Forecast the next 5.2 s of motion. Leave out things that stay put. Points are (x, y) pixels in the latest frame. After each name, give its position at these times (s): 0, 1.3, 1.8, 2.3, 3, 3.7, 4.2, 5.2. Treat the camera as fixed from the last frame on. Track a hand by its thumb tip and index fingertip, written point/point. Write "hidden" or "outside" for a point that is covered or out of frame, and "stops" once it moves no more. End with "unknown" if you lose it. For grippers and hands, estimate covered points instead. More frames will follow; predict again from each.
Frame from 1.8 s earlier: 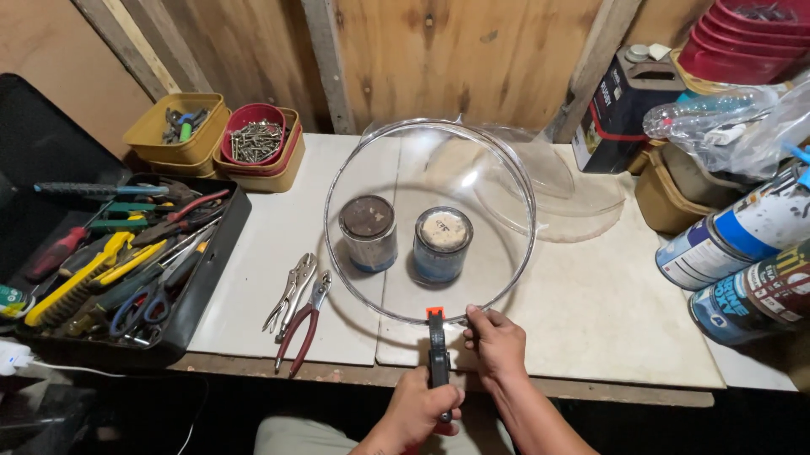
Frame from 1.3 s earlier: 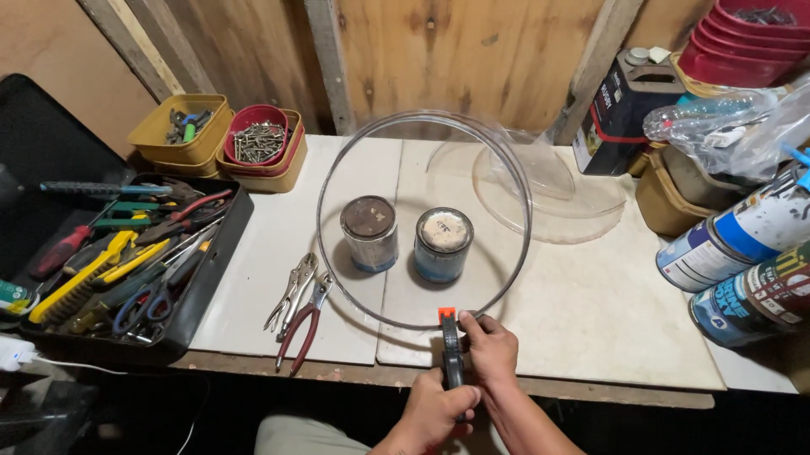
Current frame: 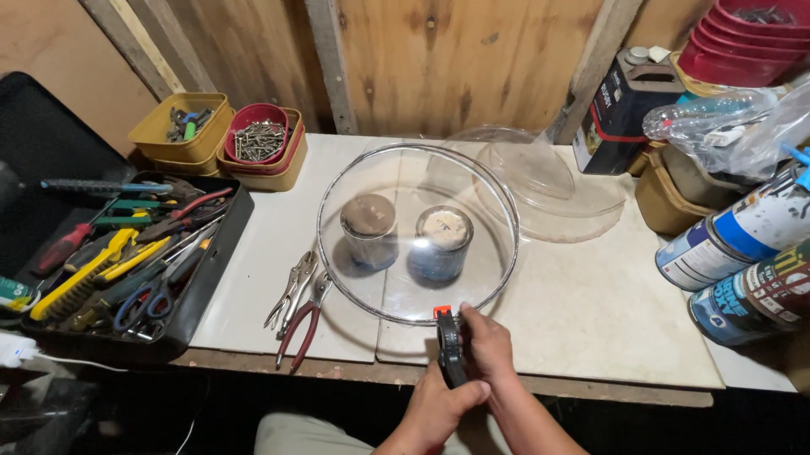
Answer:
black spring clamp with orange tips: (449, 346) (464, 337) (454, 342) (450, 341) (452, 338) (450, 340) (447, 339) (456, 349)
left hand: (482, 388)/(472, 371) (472, 360)/(474, 342) (490, 379)/(484, 365) (484, 372)/(472, 389) (490, 365)/(481, 341) (489, 376)/(487, 349) (482, 377)/(468, 385) (439, 345)/(449, 342)

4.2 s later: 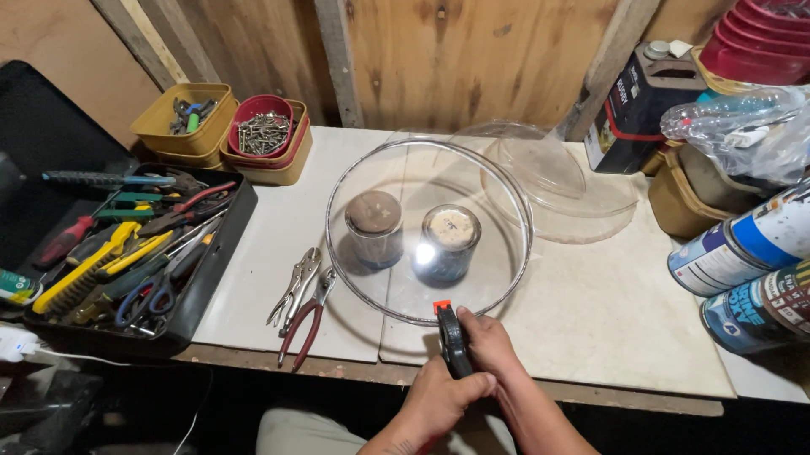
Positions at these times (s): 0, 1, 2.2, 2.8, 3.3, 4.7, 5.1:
black spring clamp with orange tips: (453, 343) (461, 351) (534, 287) stops
silver locking pliers: (296, 284) (296, 284) (296, 284) (296, 284) (296, 284) (269, 300) (273, 351)
left hand: (488, 383)/(474, 390) (445, 348)/(454, 344) (401, 308)/(402, 307) (350, 332)/(348, 319) (317, 351)/(303, 330) (288, 311)/(281, 306) (295, 380)/(287, 341)
right hand: (459, 309)/(467, 335) (468, 303)/(469, 329) (674, 292)/(648, 292) (420, 330)/(421, 328) (411, 325)/(415, 317) (408, 324)/(418, 317) (412, 322)/(427, 313)

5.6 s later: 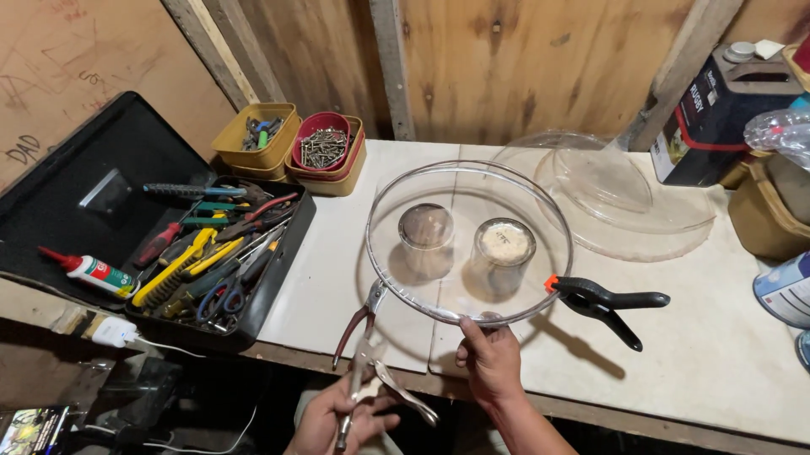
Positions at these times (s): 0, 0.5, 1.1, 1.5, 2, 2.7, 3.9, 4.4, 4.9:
silver locking pliers: (364, 383) (400, 388) (433, 379) (433, 374) (438, 371) (443, 370) stops
left hand: (357, 407)/(377, 361) (394, 442)/(407, 375) (424, 446)/(431, 357) (427, 434)/(434, 348) (426, 431)/(437, 350) (442, 424)/(454, 368) (436, 419)/(452, 382) (440, 421)/(458, 376) (440, 423)/(457, 376)
right hand: (463, 320)/(477, 322) (461, 319)/(465, 330) (461, 317)/(476, 331) (461, 317)/(475, 338) (459, 318)/(472, 335) (457, 318)/(472, 341) stops

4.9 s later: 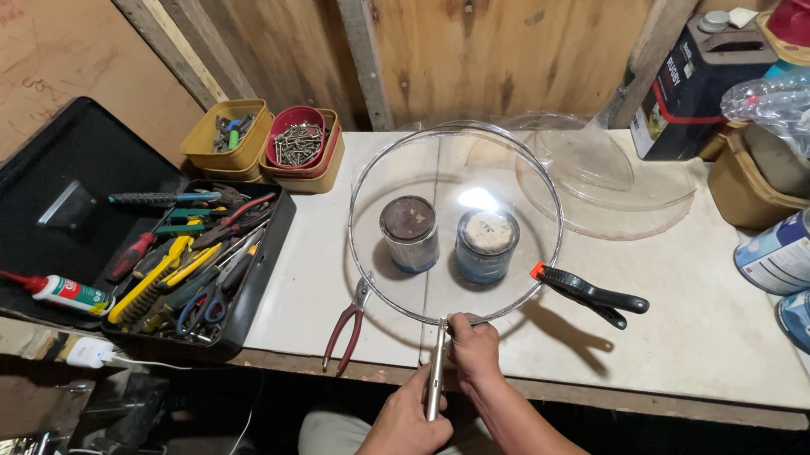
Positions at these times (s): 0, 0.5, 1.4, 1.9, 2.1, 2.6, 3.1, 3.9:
clear plastic dome with metal rim: (454, 224) (455, 224) (441, 222) (441, 227) (442, 228) (442, 231) (445, 233) (447, 244)
black spring clamp with orange tips: (582, 291) (581, 293) (568, 273) (569, 279) (569, 281) (572, 287) (573, 291) (589, 288)
silver locking pliers: (437, 367) (439, 368) (435, 361) (430, 360) (428, 357) (431, 364) (430, 360) (461, 367)
red-handled pliers: (351, 316) (351, 316) (351, 316) (351, 316) (351, 316) (351, 316) (354, 320) (409, 370)
left hand: (434, 420)/(449, 371) (439, 418)/(450, 369) (450, 390)/(448, 383) (438, 369)/(440, 385) (434, 370)/(428, 384) (396, 327)/(393, 353) (364, 326)/(349, 328) (401, 409)/(425, 384)
right hand: (451, 316)/(465, 337) (450, 318)/(464, 340) (442, 305)/(460, 332) outside/(408, 431) (421, 440)/(396, 423) (416, 452)/(394, 434) (414, 438)/(402, 442) (470, 409)/(464, 428)

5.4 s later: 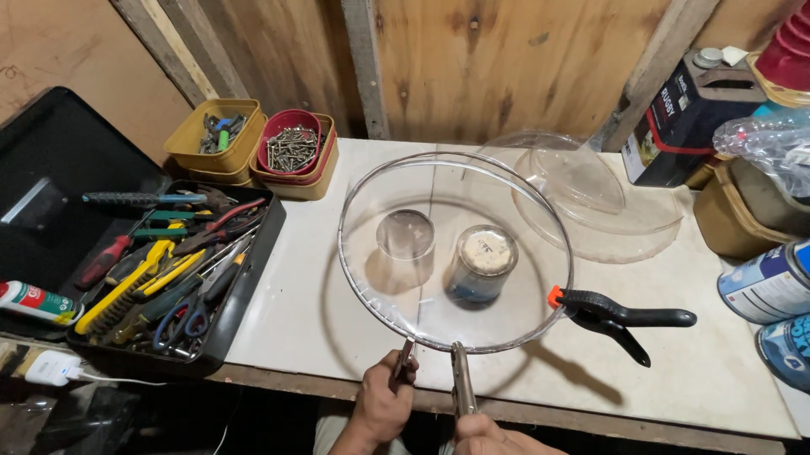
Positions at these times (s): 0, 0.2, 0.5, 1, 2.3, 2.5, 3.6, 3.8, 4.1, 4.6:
silver locking pliers: (463, 388) (463, 387) (458, 383) (453, 386) (453, 381) (454, 378) (452, 373) stops
red-handled pliers: (401, 368) (402, 366) (403, 362) (403, 368) (412, 366) (414, 364) (417, 361) (419, 360) (421, 362) (413, 369)
left hand: (401, 383)/(415, 371) (403, 383)/(417, 365) (402, 380)/(420, 361) (399, 386)/(415, 369) (405, 386)/(418, 364) (407, 386)/(422, 363) (409, 381)/(416, 344) (412, 380)/(417, 345) (413, 382)/(422, 365) (407, 395)/(414, 376)
right hand: (463, 431)/outside (472, 440)/outside (460, 451)/outside (444, 444)/outside outside (446, 452)/outside (452, 453)/outside (447, 453)/outside outside (448, 444)/(437, 445)

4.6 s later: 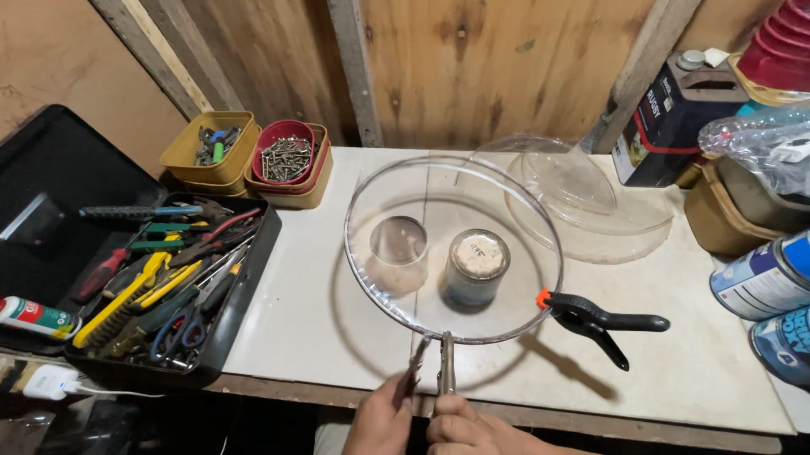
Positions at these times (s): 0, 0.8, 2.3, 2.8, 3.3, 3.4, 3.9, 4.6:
black spring clamp with orange tips: (592, 318) (575, 316) stops
silver locking pliers: (445, 375) (431, 384) stops
red-handled pliers: (410, 373) (372, 382) (388, 374) (390, 375) (397, 376) stops
left hand: (405, 400)/(413, 380) (382, 411)/(379, 426) (374, 419)/(392, 406) (377, 420)/(393, 408) (384, 423)/(397, 409) (385, 420)/(394, 413) (391, 423)/(410, 403) (391, 422)/(407, 407)
right hand: (445, 446)/(435, 448) outside outside outside outside outside (425, 454)/outside outside

